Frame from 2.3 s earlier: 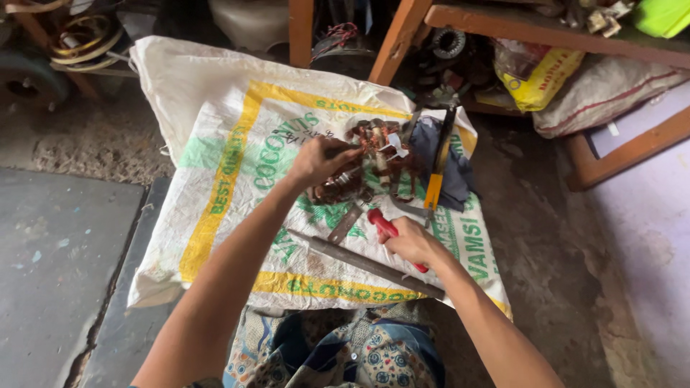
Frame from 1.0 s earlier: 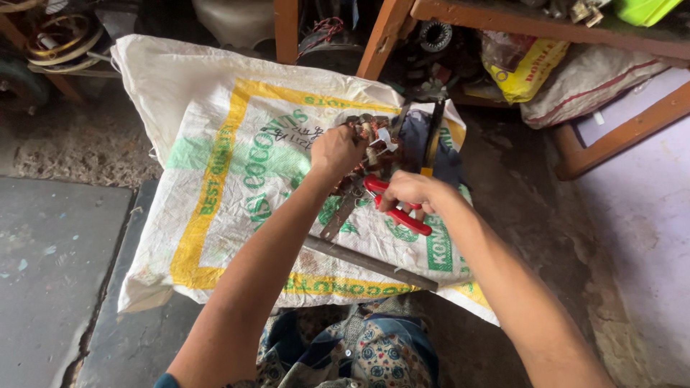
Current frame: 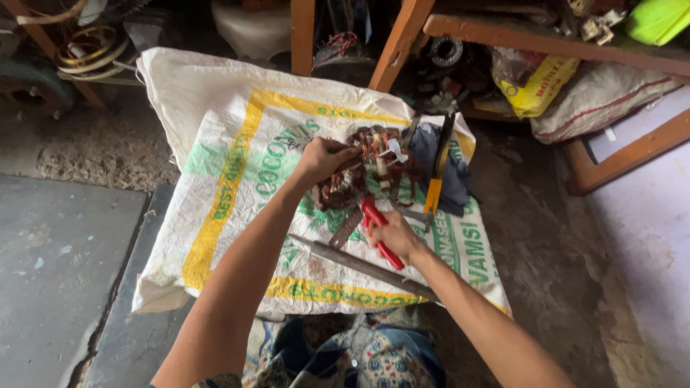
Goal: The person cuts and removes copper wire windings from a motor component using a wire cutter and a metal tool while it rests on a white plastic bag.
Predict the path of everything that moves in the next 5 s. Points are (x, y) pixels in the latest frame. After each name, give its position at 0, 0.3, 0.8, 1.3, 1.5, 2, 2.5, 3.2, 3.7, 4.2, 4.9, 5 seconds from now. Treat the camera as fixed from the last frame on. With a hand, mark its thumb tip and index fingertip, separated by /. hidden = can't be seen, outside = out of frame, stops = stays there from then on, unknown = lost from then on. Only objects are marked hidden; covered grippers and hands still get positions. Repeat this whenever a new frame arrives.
red-handled wire cutter: (375, 219) (382, 220) (391, 222) (391, 226) (390, 227) (390, 226) (383, 231) (393, 236) (390, 227) (392, 221) (400, 234) (399, 236)
dark copper wire coil: (340, 181) (337, 181) (344, 189) (352, 192) (356, 192) (353, 192) (351, 194) (348, 191) (355, 191) (351, 187) (351, 191) (352, 192)
left hand: (355, 151)/(350, 154) (353, 151)/(348, 155) (364, 158)/(353, 167) (378, 165)/(351, 159) (382, 163)/(356, 161) (381, 164)/(354, 160) (375, 162)/(353, 161) (371, 158)/(352, 162) (379, 162)/(355, 161) (374, 158)/(358, 157) (375, 163)/(360, 159) (375, 164)/(350, 160)
right hand: (370, 239)/(370, 235) (395, 235)/(394, 236) (391, 242)/(386, 240) (375, 233)/(390, 227) (371, 229)/(386, 239) (373, 248)/(395, 243) (380, 240)/(382, 243) (401, 258)/(410, 243) (402, 245)/(409, 231) (389, 235)/(386, 225) (401, 252)/(402, 242) (400, 252)/(400, 243)

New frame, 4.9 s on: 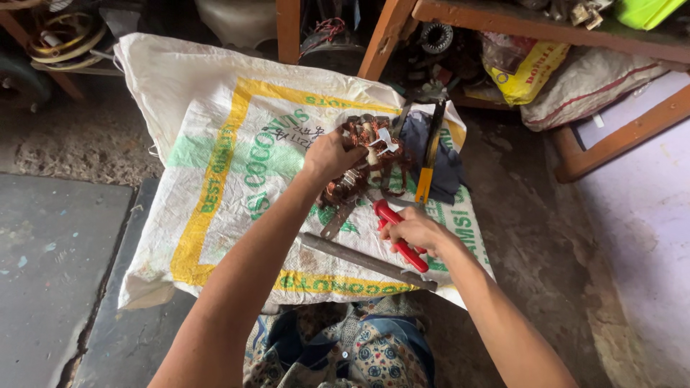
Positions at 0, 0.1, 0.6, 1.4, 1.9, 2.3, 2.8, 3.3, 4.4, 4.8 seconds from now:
red-handled wire cutter: (392, 223) (391, 225) (388, 225) (389, 216) (386, 209) (384, 214) (378, 212) (377, 219) (393, 214) (386, 207)
dark copper wire coil: (343, 181) (344, 182) (339, 181) (342, 181) (333, 176) (332, 173) (329, 171) (330, 175) stops
left hand: (367, 152)/(351, 149) (367, 153)/(341, 149) (363, 153)/(340, 154) (367, 153)/(351, 152) (351, 150)/(349, 148) (347, 142)/(343, 147) (341, 139)/(337, 142) (347, 141)/(338, 144) (345, 146)/(339, 147) (346, 150)/(339, 155)
right hand: (393, 241)/(394, 231) (392, 240)/(392, 231) (389, 238)/(388, 240) (385, 221)/(383, 228) (381, 210)/(376, 217) (385, 223)/(388, 226) (394, 221)/(392, 225) (382, 237)/(386, 233) (388, 228)/(380, 225) (382, 219)/(377, 220)

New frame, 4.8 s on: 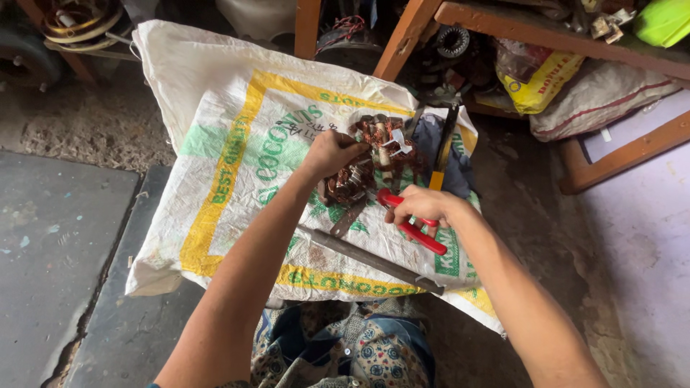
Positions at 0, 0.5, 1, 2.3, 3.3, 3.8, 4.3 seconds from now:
left hand: (364, 149)/(355, 154) (365, 148)/(356, 152) (365, 152)/(358, 150) (345, 143)/(350, 140) (367, 153)/(363, 149) (365, 149)/(358, 148) (355, 147)/(357, 143)
right hand: (398, 222)/(391, 222) (399, 220)/(392, 221) (385, 208)/(391, 213) (401, 236)/(398, 217) (390, 223)/(399, 210) (378, 230)/(402, 234) (381, 238)/(407, 236)

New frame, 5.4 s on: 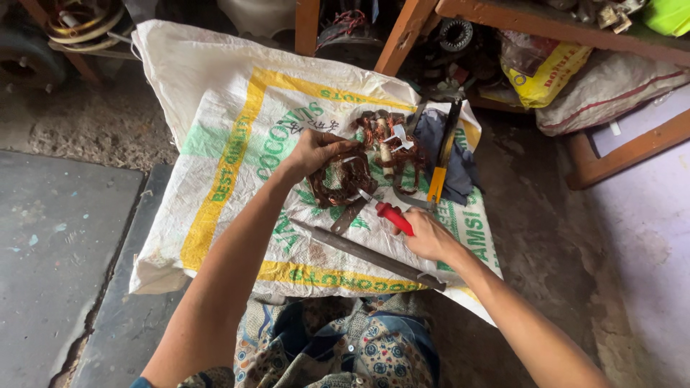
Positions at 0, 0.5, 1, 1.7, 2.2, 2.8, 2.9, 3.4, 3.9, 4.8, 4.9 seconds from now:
left hand: (347, 148)/(350, 144) (352, 149)/(353, 144) (357, 150)/(357, 148) (356, 149)/(350, 150) (353, 148)/(356, 146) (353, 153)/(356, 148) (355, 153)/(355, 148) (360, 154)/(355, 155) (355, 151)/(350, 153) stops
right hand: (416, 241)/(399, 235) (407, 234)/(396, 229) (394, 229)/(394, 228) (379, 237)/(403, 226) (379, 237)/(406, 218) (403, 231)/(390, 229) (402, 232)/(389, 233) (390, 240)/(401, 210) (413, 236)/(398, 230) (382, 232)/(412, 208) (376, 233)/(410, 232)

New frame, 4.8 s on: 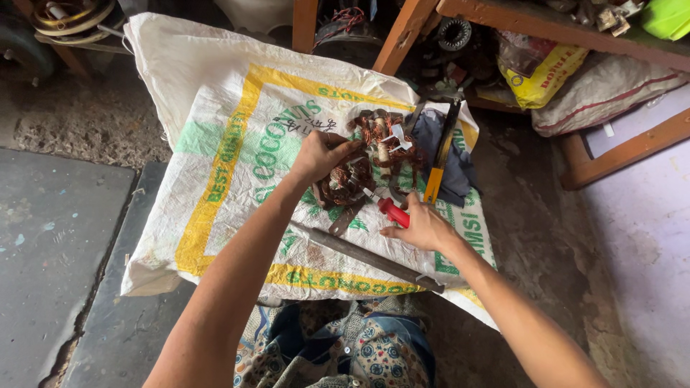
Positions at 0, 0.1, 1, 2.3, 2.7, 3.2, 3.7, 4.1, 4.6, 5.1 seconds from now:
left hand: (354, 147)/(350, 149) (353, 150)/(349, 151) (351, 149)/(353, 146) (354, 151)/(354, 149) (357, 152)/(352, 150) (363, 150)/(354, 158) (369, 149)/(335, 165) (354, 148)/(341, 157) (355, 147)/(347, 156) (347, 142)/(337, 153)
right hand: (383, 233)/(413, 210) (378, 235)/(412, 233) (380, 239)/(407, 226) (408, 241)/(396, 235) (411, 236)/(402, 232) (396, 233)/(401, 219) (376, 246)/(400, 233) (400, 224)/(401, 209) (403, 233)/(398, 224) (413, 226)/(402, 217)

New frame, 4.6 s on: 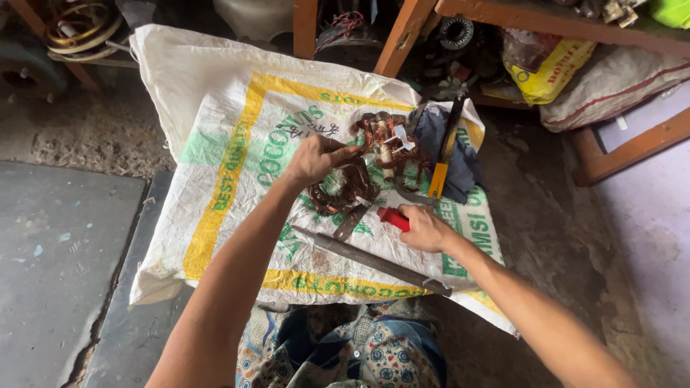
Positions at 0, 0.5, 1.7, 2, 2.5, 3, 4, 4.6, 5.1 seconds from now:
left hand: (354, 150)/(348, 159) (346, 145)/(338, 156) (356, 141)/(331, 147) (350, 143)/(336, 161) (350, 158)/(348, 153) (350, 159)/(340, 154) stops
right hand: (406, 235)/(401, 226) (416, 228)/(405, 219) (396, 227)/(407, 194) (377, 238)/(397, 192) (393, 220)/(397, 197) (412, 228)/(401, 221) (424, 227)/(412, 220) (423, 224)/(414, 210) (413, 233)/(412, 228)

